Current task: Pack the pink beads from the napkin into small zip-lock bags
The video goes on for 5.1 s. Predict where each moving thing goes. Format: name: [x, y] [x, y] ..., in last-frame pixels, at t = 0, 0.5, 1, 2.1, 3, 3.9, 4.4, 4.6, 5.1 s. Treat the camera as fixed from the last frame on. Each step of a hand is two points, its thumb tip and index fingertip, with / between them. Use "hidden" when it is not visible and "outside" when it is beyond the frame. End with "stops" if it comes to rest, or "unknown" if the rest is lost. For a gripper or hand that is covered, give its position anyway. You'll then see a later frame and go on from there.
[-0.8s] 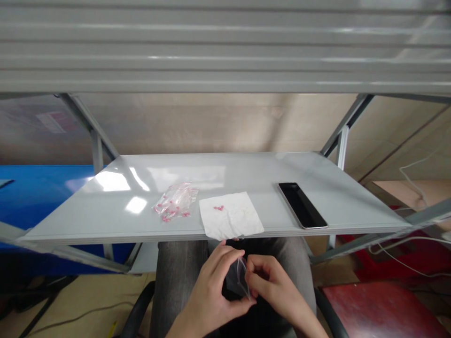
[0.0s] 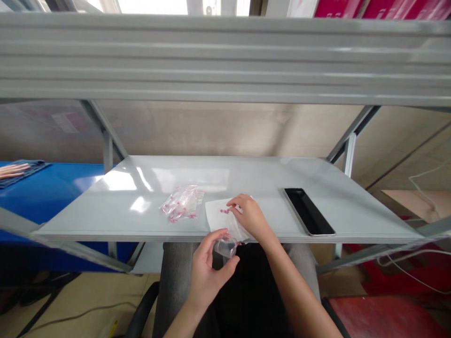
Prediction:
small clear zip-lock bag: [225, 248] [223, 244] [224, 244] [224, 244] [224, 242] [225, 243] [222, 244] [224, 244] [235, 266]
left hand: [234, 255]/[227, 233] [230, 250]/[225, 229] [231, 251]/[226, 230] [231, 249]/[227, 229] [231, 248]/[228, 229] [230, 247]/[227, 230] [232, 247]/[228, 229] [231, 248]/[228, 228] [228, 253]/[225, 257]
right hand: [234, 208]/[227, 209] [234, 209]/[226, 212] [235, 208]/[230, 209] [235, 212]/[232, 212] [230, 209]/[227, 211] [227, 208]/[222, 212] [228, 237]/[224, 241] [229, 245]/[226, 244] [247, 249]/[247, 254]

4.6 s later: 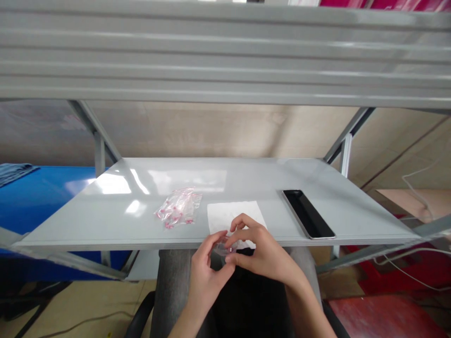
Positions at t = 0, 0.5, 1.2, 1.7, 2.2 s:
small clear zip-lock bag: [223, 251] [236, 275] [227, 274] [237, 276] [210, 280]
left hand: [230, 255]/[227, 234] [228, 262]/[225, 265] [230, 270]/[234, 263] [216, 265]/[228, 277] [185, 269]/[197, 282]
right hand: [228, 252]/[225, 252] [248, 257]/[247, 262] [244, 266]/[240, 259] [252, 266]/[242, 279] [226, 262]/[225, 276]

